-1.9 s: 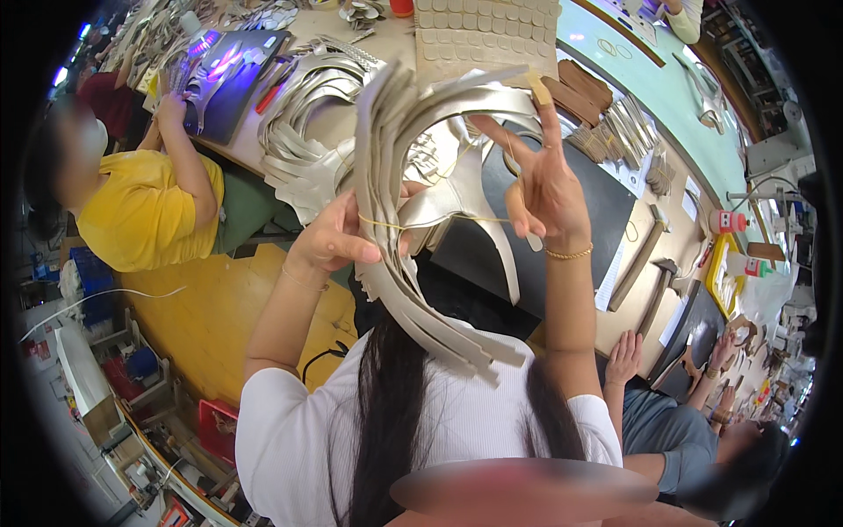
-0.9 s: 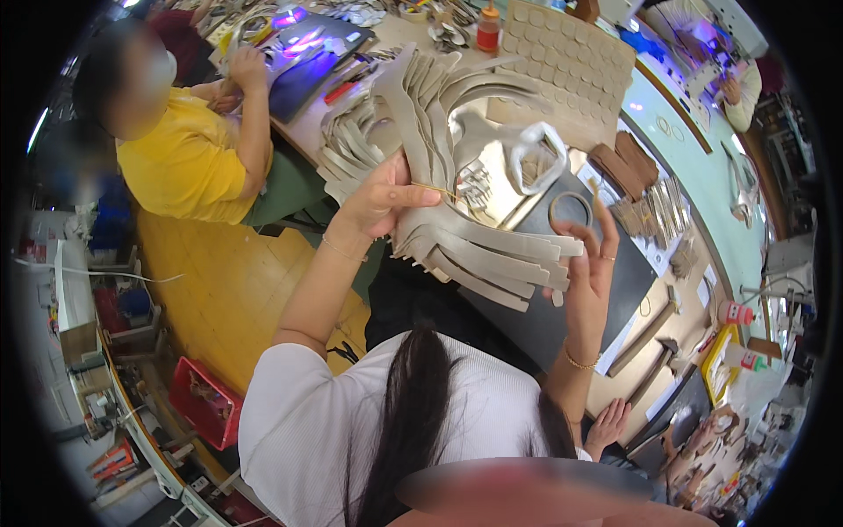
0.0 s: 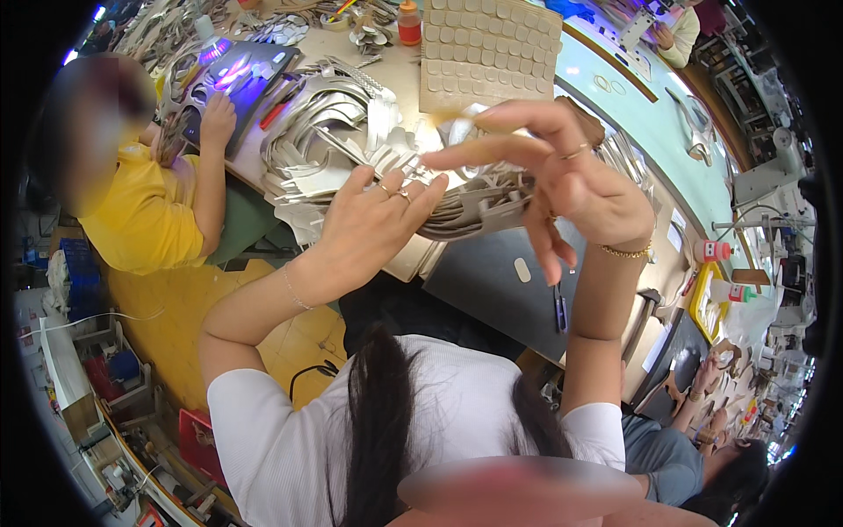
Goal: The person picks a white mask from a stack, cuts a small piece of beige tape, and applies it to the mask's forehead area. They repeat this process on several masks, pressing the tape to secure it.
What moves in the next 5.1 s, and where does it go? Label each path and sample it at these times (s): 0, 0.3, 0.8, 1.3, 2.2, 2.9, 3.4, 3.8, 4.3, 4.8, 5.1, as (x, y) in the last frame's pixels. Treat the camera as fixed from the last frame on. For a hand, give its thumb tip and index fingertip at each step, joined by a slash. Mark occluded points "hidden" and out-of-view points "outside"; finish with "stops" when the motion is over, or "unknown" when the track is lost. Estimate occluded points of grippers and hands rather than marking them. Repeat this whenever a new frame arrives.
stack of white leather cutouts: (428, 208) (416, 233) (298, 228) (407, 222) (494, 242) (485, 243) stops
white mask-shaped leather cutout: hidden hidden hidden hidden hidden (520, 247) (520, 247) (520, 247) (473, 247) (477, 268) (477, 269)
beige oval pad: (523, 270) (523, 270) (523, 270) (521, 268) (589, 271) (500, 273) (512, 253) (511, 238) (508, 262) (451, 274) (450, 269)
small strip of beige tape: (450, 117) (598, 94) (518, 186) (553, 236) (616, 267) (551, 205) (638, 196) (585, 197) (562, 232) (505, 224) (505, 222)
yellow rubber band: (548, 198) (570, 151) hidden hidden hidden hidden (595, 264) (560, 267) (538, 271) (517, 275) (509, 279)
left hand: (405, 212)/(434, 177) (393, 220)/(415, 209) (326, 254)/(323, 216) (378, 216)/(389, 200) (503, 248)/(507, 237) (477, 283)/(481, 255) (503, 263)/(502, 252) (479, 239)/(485, 233) (411, 239)/(407, 221) (436, 261)/(445, 250) (438, 268)/(449, 253)
right hand: (572, 173)/(483, 104) (634, 159)/(588, 94) (536, 194)/(528, 188) (531, 277)/(556, 244) (589, 282)/(615, 266) (516, 286)/(553, 223) (549, 260)/(623, 209) (521, 257)/(584, 215) (513, 271)/(558, 242) (470, 277)/(508, 234) (467, 276)/(506, 233)

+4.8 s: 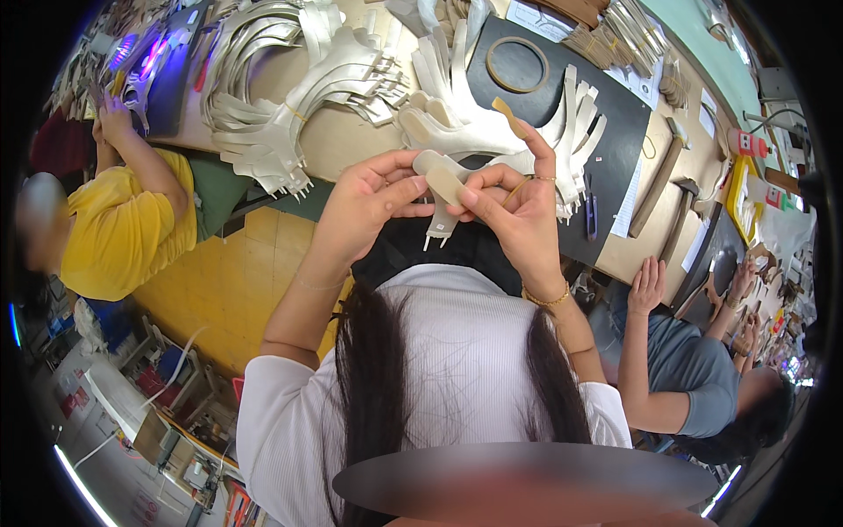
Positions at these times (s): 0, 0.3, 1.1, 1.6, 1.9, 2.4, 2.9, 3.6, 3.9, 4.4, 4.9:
white mask-shaped leather cutout: (474, 179) (474, 183) (473, 184) (478, 179) (479, 181) (478, 183) (478, 181) (465, 156) (466, 155) (486, 140) (542, 106)
beige oval pad: (445, 186) (443, 180) (440, 183) (441, 177) (444, 180) (446, 183) (446, 182) (419, 142) (418, 132) (441, 100) (538, 34)
small strip of beige tape: (504, 111) (504, 109) (492, 111) (517, 109) (462, 108) (464, 107) (465, 110) (493, 69) (482, 76) (553, 46) (701, 52)
yellow rubber band: (532, 177) (522, 183) (515, 186) hidden hidden hidden (514, 172) hidden hidden hidden hidden
left hand: (422, 176)/(432, 157) (425, 184)/(437, 161) (431, 175)/(440, 165) (426, 167)/(436, 163) (432, 173)/(440, 166) (435, 176)/(440, 174) (437, 176)/(439, 175) (423, 158)/(420, 169) (422, 155)/(423, 155) (450, 133)/(440, 149) (515, 120)/outside
right hand: (469, 189)/(511, 124) (465, 188)/(509, 122) (460, 190)/(501, 125) (476, 191)/(523, 124) (460, 187)/(474, 122) (459, 192)/(478, 117) (456, 191)/(480, 121) (476, 152)/(500, 89) (489, 142)/(498, 90) (516, 130)/(561, 70) (601, 115)/(694, 79)

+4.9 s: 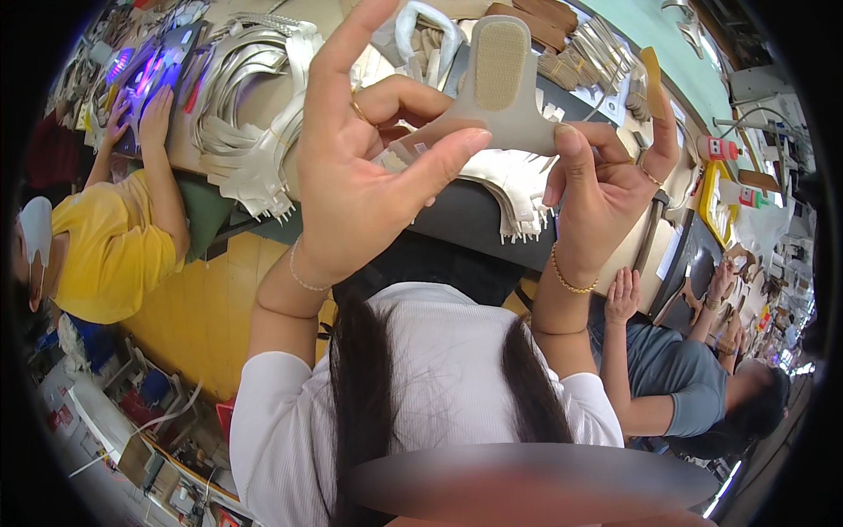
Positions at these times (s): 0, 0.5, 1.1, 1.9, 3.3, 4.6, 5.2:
white mask-shaped leather cutout: (503, 129) (479, 166) (292, 115) stops
white mask-shaped leather cutout: (474, 169) (474, 169) (474, 169) (455, 163) (442, 155) stops
beige oval pad: (499, 63) (441, 123) (230, 153) hidden hidden hidden hidden
beige oval pad: hidden hidden hidden (403, 152) (463, 126) (421, 166) (427, 155)
small strip of beige tape: (649, 63) (580, 71) (561, 87) (421, 135) (531, 70) (432, 171) (502, 179)
yellow rubber band: hidden hidden hidden hidden hidden (508, 171) (513, 151)
left hand: (473, 142)/(403, 16) (447, 134)/(448, 131) (230, 154)/(215, 156) (402, 177)/(386, 132) (402, 171)/(382, 125) (399, 176)/(407, 167) (400, 161)/(404, 161)
right hand: (554, 133)/(645, 90) (512, 166)/(579, 98) (500, 148)/(555, 90) (420, 177)/(427, 141) (488, 129)/(535, 86) (426, 175)/(438, 167) (502, 173)/(517, 161)

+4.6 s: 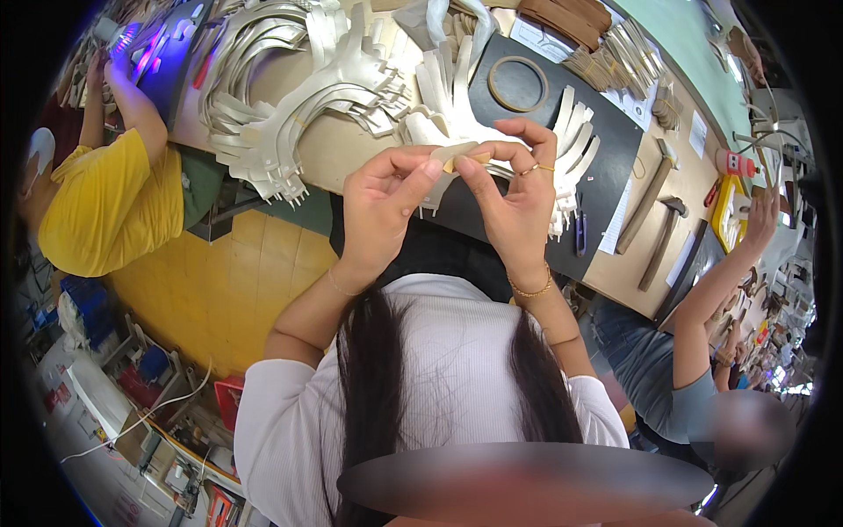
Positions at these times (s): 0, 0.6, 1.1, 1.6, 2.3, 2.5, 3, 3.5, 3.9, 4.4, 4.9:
beige oval pad: (452, 154) (460, 144) (465, 167) (473, 166) (464, 167) (459, 166) (464, 185) (426, 196) (410, 196) (424, 196) (412, 198)
small strip of beige tape: (464, 161) (541, 180) (474, 177) (490, 182) (491, 169) (458, 171) (463, 187) (436, 126) (451, 105) (429, 129) (428, 132)
yellow rubber band: (543, 169) (551, 149) (557, 133) (583, 136) (579, 127) (549, 126) (548, 134) (489, 103) (484, 104) (477, 105) (473, 105)
left hand: (429, 164)/(437, 155) (432, 149)/(435, 149) (451, 166)/(453, 172) (449, 162)/(451, 167) (440, 165)/(442, 168) (438, 162)/(436, 168) (439, 186)/(432, 191) (414, 201)/(410, 199) (420, 199)/(415, 197) stops
right hand: (457, 165)/(470, 157) (543, 174)/(557, 162) (474, 166)/(488, 153) (498, 175)/(512, 161) (509, 153)/(514, 142) (482, 152)/(491, 142) (486, 162)/(496, 153) (433, 128)/(442, 121) (443, 106)/(449, 107) (427, 131)/(437, 123) (425, 135)/(435, 128)

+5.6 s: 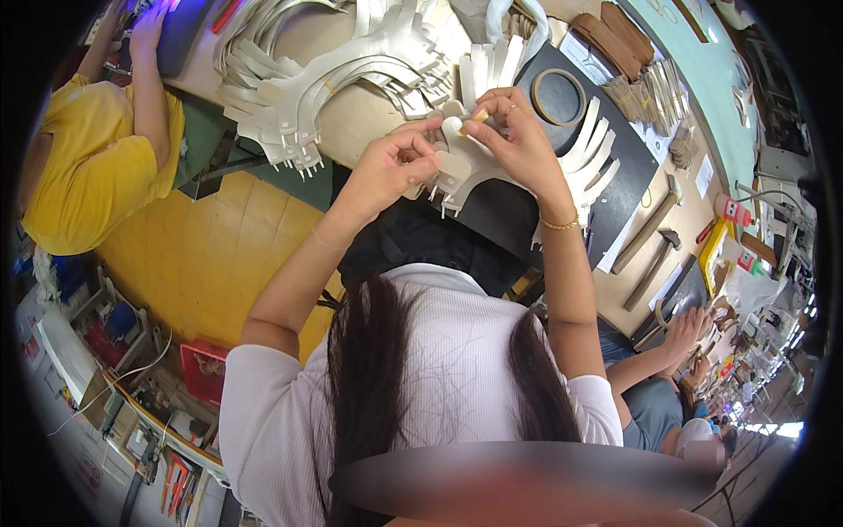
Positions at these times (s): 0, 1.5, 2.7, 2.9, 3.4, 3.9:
beige oval pad: (447, 163) (469, 171) (464, 180) (480, 172) (457, 168) (455, 169)
small strip of beige tape: (474, 120) (463, 126) (480, 200) (517, 170) (504, 170) (500, 165)
yellow rubber band: (507, 97) (511, 114) (540, 214) (539, 208) (536, 194) (528, 190)
left hand: (436, 162)/(432, 166) (454, 165)/(453, 167) (445, 170)/(445, 168) (442, 158)/(444, 139) (443, 179)/(448, 153) (451, 172)/(455, 161)
right hand: (467, 128)/(477, 122) (458, 131)/(467, 127) (480, 206)/(485, 204) (489, 190)/(524, 176) (480, 182)/(512, 168) (474, 179)/(508, 164)

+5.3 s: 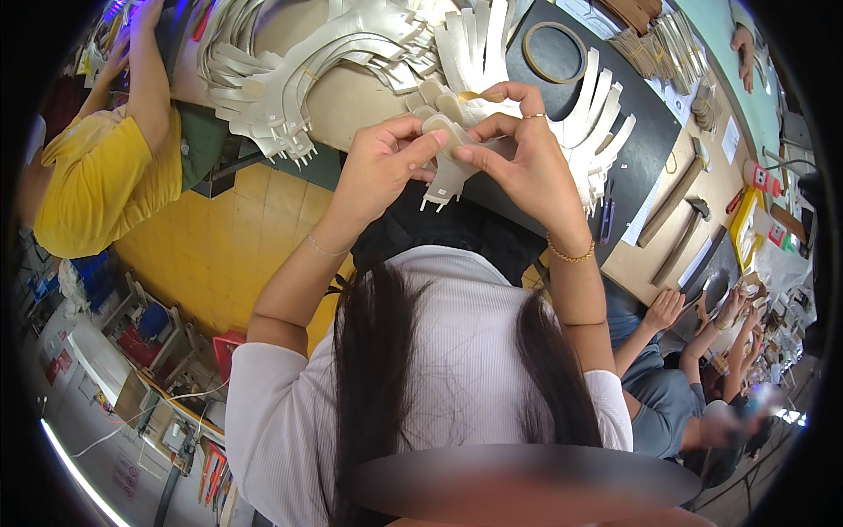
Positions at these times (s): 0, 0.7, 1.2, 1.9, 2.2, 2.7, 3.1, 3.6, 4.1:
white mask-shaped leather cutout: (487, 149) (488, 149) (490, 149) (528, 119) (560, 121) (538, 135) (498, 115) (305, 53) (315, 46)
beige oval pad: (448, 137) (448, 137) (450, 136) (489, 68) (532, 57) (515, 73) (458, 56) (248, 95) (253, 95)
small strip of beige tape: (472, 95) (476, 102) (483, 96) (608, 74) (656, 95) (642, 102) (629, 85) (647, 85) (551, 101)
yellow rubber band: hidden hidden hidden (672, 156) (677, 163) (665, 166) (640, 153) (664, 153) (596, 143)
left hand: (440, 131)/(445, 140) (442, 130)/(446, 144) (441, 136)/(449, 135) (491, 116)/(475, 52) (545, 106)/(524, 29) (538, 85)/(519, 74) (455, 69)/(453, 67) (249, 89)/(255, 90) (413, 142)/(398, 130)
right hand: (461, 151)/(488, 99) (456, 153)/(490, 101) (460, 150)/(497, 96) (562, 122)/(609, 81) (595, 131)/(675, 110) (580, 142)/(659, 115) (573, 134)/(649, 106) (588, 120)/(666, 106) (546, 135)/(570, 102)

